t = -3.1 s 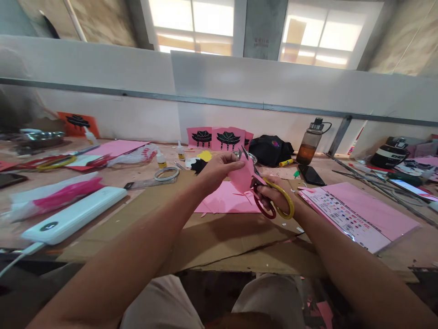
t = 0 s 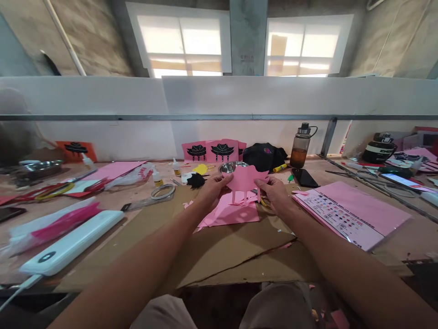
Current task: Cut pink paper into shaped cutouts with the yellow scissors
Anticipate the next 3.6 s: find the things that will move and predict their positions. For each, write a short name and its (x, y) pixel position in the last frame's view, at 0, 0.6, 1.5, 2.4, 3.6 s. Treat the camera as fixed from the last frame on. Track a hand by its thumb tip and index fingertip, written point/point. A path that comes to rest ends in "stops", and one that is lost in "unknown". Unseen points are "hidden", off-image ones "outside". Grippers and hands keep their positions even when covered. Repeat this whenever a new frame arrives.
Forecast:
left hand: (237, 176)/(233, 181) (241, 182)/(235, 186) (240, 182)/(240, 185) (237, 180)/(234, 184) (226, 168)/(227, 178)
right hand: (254, 180)/(260, 183) (250, 184)/(254, 187) (247, 185)/(248, 183) unknown

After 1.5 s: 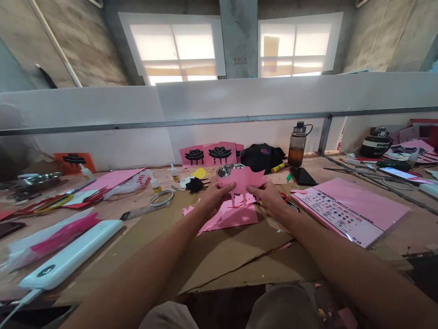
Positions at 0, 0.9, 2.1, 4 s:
left hand: (238, 184)/(238, 187) (234, 182)/(231, 186) (223, 171)/(225, 181) (234, 185)/(229, 191)

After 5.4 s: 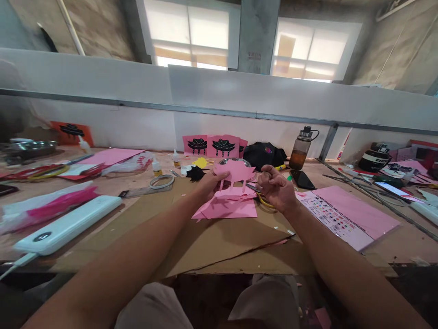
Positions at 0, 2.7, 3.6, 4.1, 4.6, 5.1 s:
pink paper cutout with tassels: (235, 172) (200, 162) (201, 165) (195, 163) (188, 160) (181, 157)
rectangular pink paper sheet: (231, 208) (212, 205) (223, 205) (221, 200) (256, 150) (224, 192)
left hand: (232, 174)/(226, 180) (201, 168)/(195, 172) (200, 172)/(193, 176) (196, 168)/(191, 171) unknown
right hand: (268, 183)/(264, 173) (203, 209)/(209, 197) (245, 197)/(246, 180) (232, 213)/(231, 216) (275, 150)/(274, 153) (242, 197)/(241, 199)

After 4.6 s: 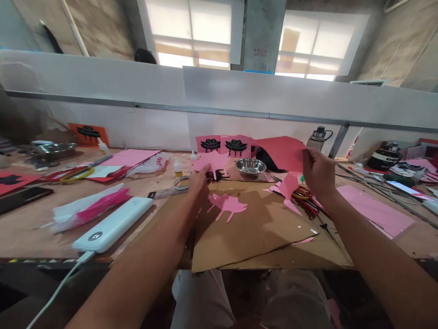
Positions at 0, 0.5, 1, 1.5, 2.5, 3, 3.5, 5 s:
pink paper cutout with tassels: (211, 162) (205, 159) (209, 160) (216, 163) (246, 190) (245, 199) stops
rectangular pink paper sheet: (281, 153) (248, 191) (252, 191) (248, 189) (251, 209) stops
right hand: (301, 153)/(297, 156) (265, 197)/(262, 198) (261, 199)/(259, 200) (246, 200)/(248, 202) (259, 193)/(258, 183) (258, 198)/(257, 186) unknown

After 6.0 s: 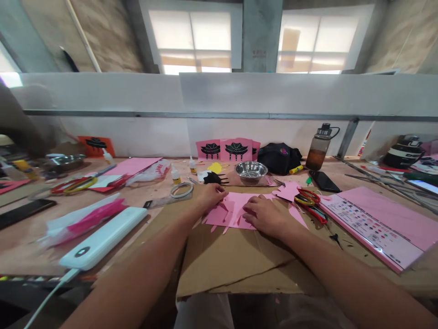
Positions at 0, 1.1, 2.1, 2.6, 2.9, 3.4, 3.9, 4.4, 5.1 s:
pink paper cutout with tassels: (237, 207) hidden (245, 204) (256, 205) (255, 205) (249, 205) stops

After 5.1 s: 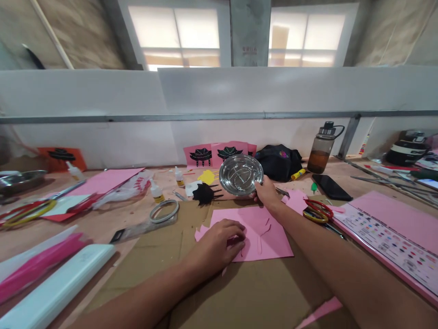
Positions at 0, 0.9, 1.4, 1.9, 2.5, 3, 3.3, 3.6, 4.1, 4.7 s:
pink paper cutout with tassels: (253, 228) (253, 229) (252, 230) (249, 229) (242, 228) (245, 229) (245, 228) (245, 229) (241, 226) (243, 224)
left hand: (244, 244)/(247, 244) (243, 243)/(247, 243) (244, 243)/(249, 242) (242, 243)/(246, 236) (226, 223)/(230, 221) (233, 236)/(236, 237) (235, 235)/(237, 235) (231, 227)/(234, 225) (206, 212)/(209, 207) (203, 208)/(197, 197)
right hand: (256, 184)/(255, 181) (255, 182)/(258, 180) (259, 208)/(256, 211) (258, 229)/(256, 230) (255, 234)/(253, 232) (260, 223)/(256, 220) (262, 224)/(258, 226) (259, 227)/(256, 223) (258, 234)/(257, 224) (259, 233)/(258, 221)

